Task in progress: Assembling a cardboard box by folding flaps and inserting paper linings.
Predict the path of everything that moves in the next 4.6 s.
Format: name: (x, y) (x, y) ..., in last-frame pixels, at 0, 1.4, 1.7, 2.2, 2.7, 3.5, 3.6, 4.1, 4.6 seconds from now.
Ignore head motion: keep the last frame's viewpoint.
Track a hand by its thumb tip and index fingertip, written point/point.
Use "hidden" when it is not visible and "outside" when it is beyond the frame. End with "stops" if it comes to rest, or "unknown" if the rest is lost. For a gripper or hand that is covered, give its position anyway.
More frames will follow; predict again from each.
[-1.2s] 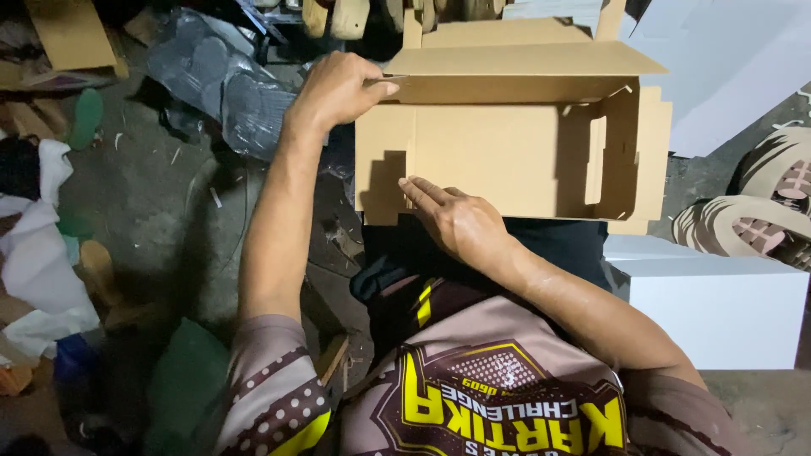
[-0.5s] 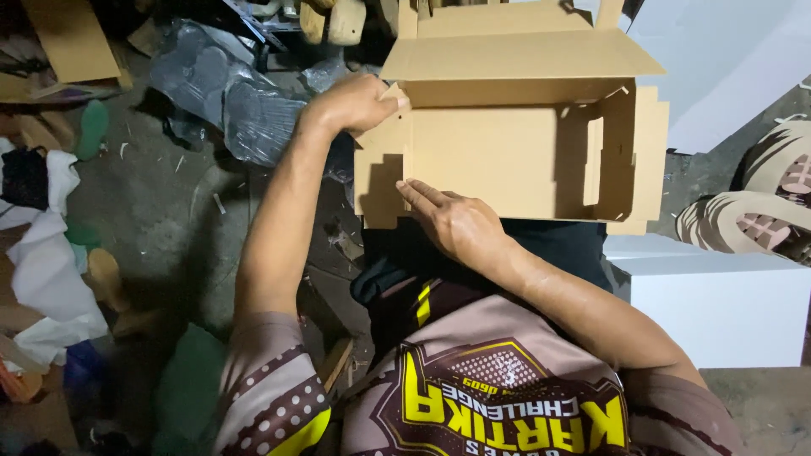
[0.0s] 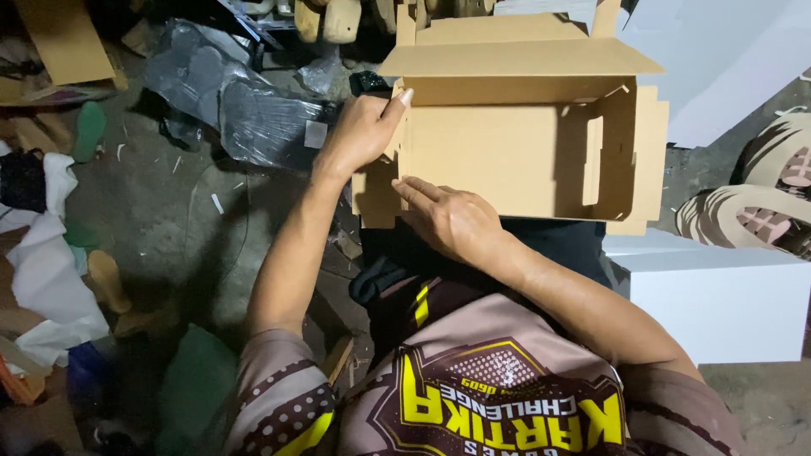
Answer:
left hand: (403, 100)/(394, 136) (388, 106)/(390, 128) (393, 102)/(394, 119) (398, 117)/(393, 131) (405, 122)/(396, 126) (394, 140)/(389, 150) (396, 141)/(389, 150) (391, 142)/(384, 151) (457, 208)/(455, 191)
right hand: (410, 219)/(398, 188) (396, 191)/(408, 192) (402, 180)/(416, 186) (404, 185)/(417, 193) (407, 186)/(417, 197) (399, 183)/(409, 195) (398, 185)/(410, 194) (592, 97)/(588, 89) (620, 121)/(613, 114)

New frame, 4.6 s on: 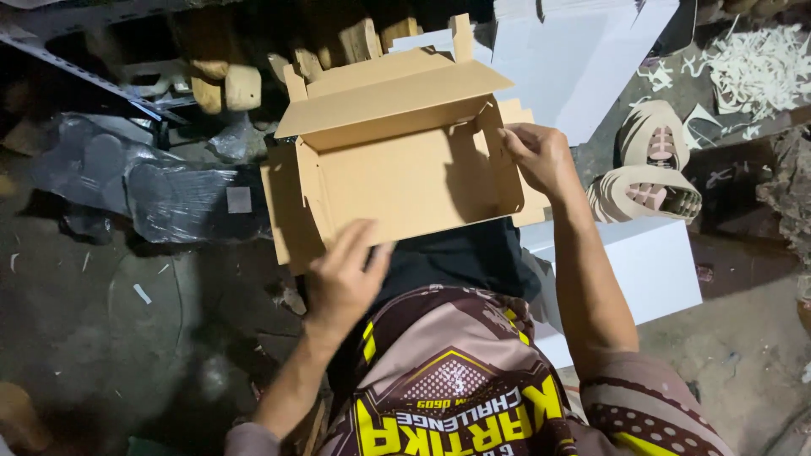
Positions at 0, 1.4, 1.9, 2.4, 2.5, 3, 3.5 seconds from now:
brown and white cardboard box: (403, 158) (422, 152) (421, 174) (403, 166) stops
left hand: (381, 240)/(374, 225) (411, 211)/(388, 205) (331, 129)/(332, 162) (325, 114)/(327, 152) (321, 111)/(330, 151) (367, 175)/(366, 160) (386, 179)/(394, 181)
right hand: (502, 136)/(496, 131) (531, 121)/(511, 147) (473, 217)/(480, 236) (458, 201)/(473, 228) (461, 193)/(482, 220) (467, 279)/(472, 255) (435, 277)/(438, 274)

